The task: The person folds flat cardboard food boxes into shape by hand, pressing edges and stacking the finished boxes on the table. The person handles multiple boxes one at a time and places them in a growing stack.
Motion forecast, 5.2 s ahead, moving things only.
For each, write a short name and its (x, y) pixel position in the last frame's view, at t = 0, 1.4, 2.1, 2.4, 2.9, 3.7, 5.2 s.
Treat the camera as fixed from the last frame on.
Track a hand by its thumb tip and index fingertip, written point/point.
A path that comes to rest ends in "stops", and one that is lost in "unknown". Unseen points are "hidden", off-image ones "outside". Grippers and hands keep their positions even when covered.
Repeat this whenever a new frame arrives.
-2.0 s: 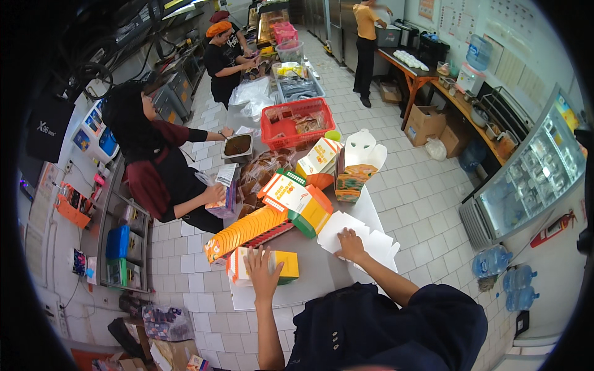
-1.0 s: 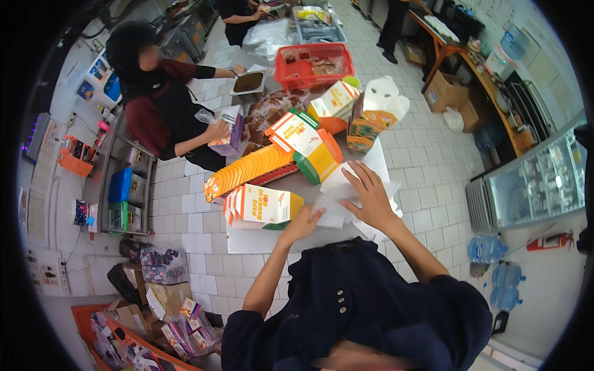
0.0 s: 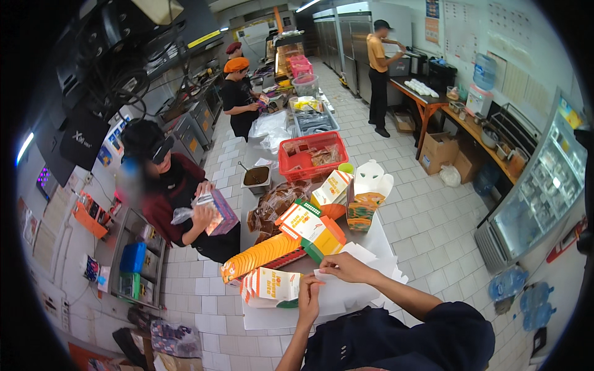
printed cardboard food box: (342, 288) (324, 279) (320, 275) (308, 268) (310, 227) (341, 260) (282, 273)
left hand: (318, 284)/(321, 283) (304, 262)/(303, 260) (293, 264)/(288, 267) (283, 264)/(276, 257) (281, 255)/(282, 253) (295, 256)/(295, 252) (306, 262)/(300, 256)
right hand: (322, 272)/(324, 270) (321, 263)/(315, 256) (313, 264)/(318, 238) (320, 257)/(319, 240) (320, 267)/(327, 230) (312, 266)/(309, 250) (313, 256)/(310, 250)

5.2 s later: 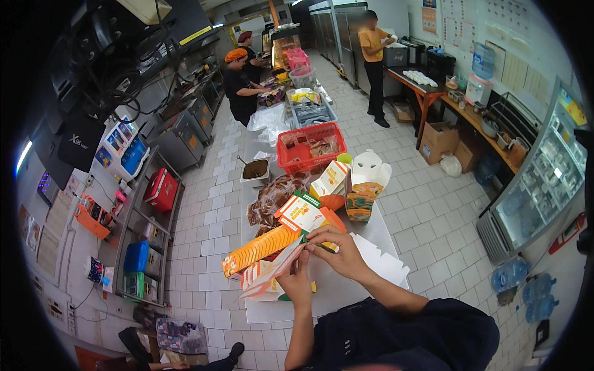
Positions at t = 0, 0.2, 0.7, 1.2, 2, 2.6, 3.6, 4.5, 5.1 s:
printed cardboard food box: (280, 265) (276, 270) (296, 270) (314, 262) (326, 276) (321, 278) (302, 255) (306, 234) (307, 274)
left hand: (304, 254)/(298, 248) (298, 251)/(292, 244) (328, 270)/(317, 258) (298, 256)/(288, 244) (322, 272)/(314, 259) (316, 267)/(309, 257) (281, 262)/(278, 263) (307, 254)/(296, 246) (265, 276)/(282, 251)
right hand: (310, 248)/(307, 242) (309, 252)/(305, 243) (316, 245)/(321, 234) (317, 240)/(317, 221) (326, 256)/(323, 248) (317, 255)/(315, 249) (299, 270)/(295, 248) (310, 255)/(299, 246) (313, 242)/(296, 233)

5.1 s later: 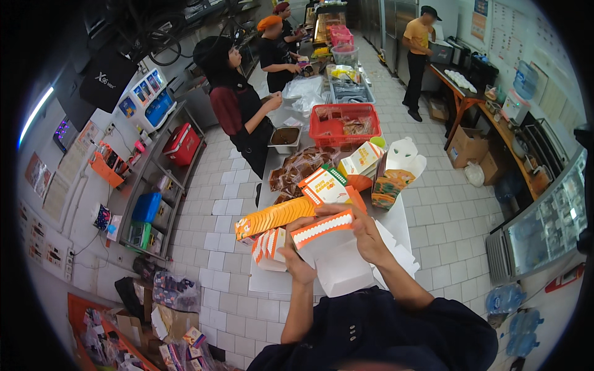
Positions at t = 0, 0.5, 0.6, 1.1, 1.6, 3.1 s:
printed cardboard food box: (332, 250) (317, 221) (319, 222) (343, 249) (286, 241) (282, 258)
left hand: (288, 245)/(309, 223) (300, 227)/(303, 222) (305, 226)/(309, 223) (323, 239)/(326, 241) (262, 246)/(273, 239) (257, 258)/(250, 249)
right hand: (346, 218)/(328, 206) (337, 226)/(333, 233) (337, 238)/(330, 240) (341, 275)/(334, 246) (301, 263)/(294, 244) (286, 272)/(279, 249)

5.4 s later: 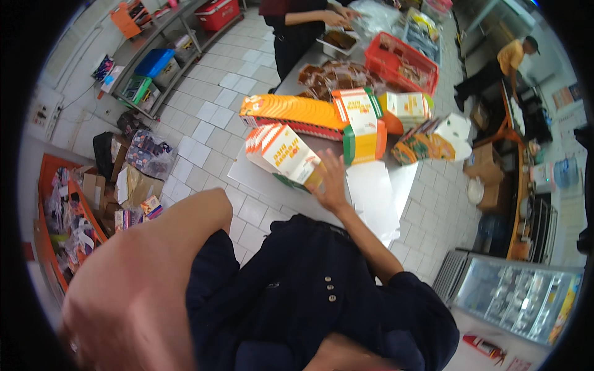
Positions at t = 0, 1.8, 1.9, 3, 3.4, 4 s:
printed cardboard food box: (373, 199) (370, 212) (371, 213) (415, 243) (429, 250) (417, 252)
right hand: (309, 183)/(315, 161) (368, 248)/(365, 239) (368, 244)/(368, 233) (410, 219)/(406, 218) (424, 225)/(430, 215) (430, 221)/(430, 218)

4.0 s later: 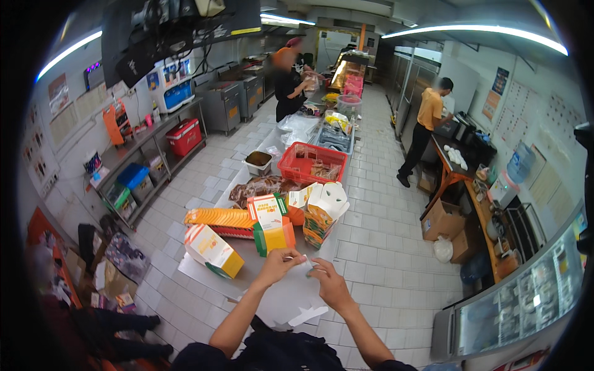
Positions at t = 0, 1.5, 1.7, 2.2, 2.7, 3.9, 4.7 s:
printed cardboard food box: (295, 295) (297, 276) (306, 292) (306, 314) (339, 259) (335, 309) (310, 272)
left hand: (305, 260)/(302, 263) (270, 266)/(265, 256) (288, 277)/(282, 259) (294, 295)/(296, 292) (299, 282)/(304, 282) (304, 276)/(301, 273) (275, 268)/(264, 262)
right hand: (316, 273)/(313, 270) (313, 269)/(314, 262) (312, 277)/(311, 269) (299, 299)/(290, 268) (313, 274)/(317, 260) (304, 299)/(319, 279) (311, 270)/(326, 251)

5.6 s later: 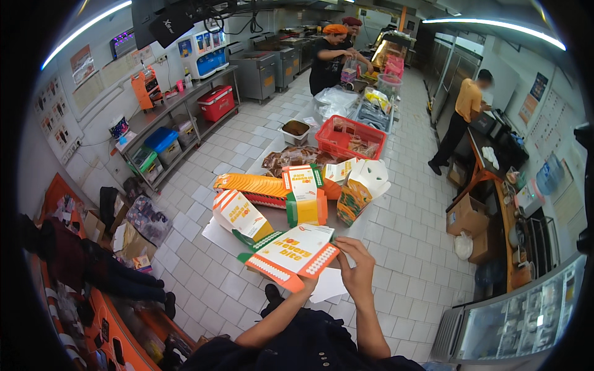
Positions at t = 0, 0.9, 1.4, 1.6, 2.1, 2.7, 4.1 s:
printed cardboard food box: (292, 254) (339, 252) (330, 288) (336, 286) (346, 285) (343, 269) (364, 246)
left hand: (321, 254)/(317, 247) (315, 240)/(315, 233) (317, 271)/(324, 267) (336, 286)/(333, 267) (332, 271)/(332, 263) (320, 258)/(320, 250) (330, 245)/(330, 239)
right hand: (335, 252)/(336, 245) (362, 247)/(361, 242) (345, 269)/(350, 265) (344, 273)/(345, 264) (352, 268)/(352, 266) (359, 257)/(366, 260) (337, 259)/(343, 238)

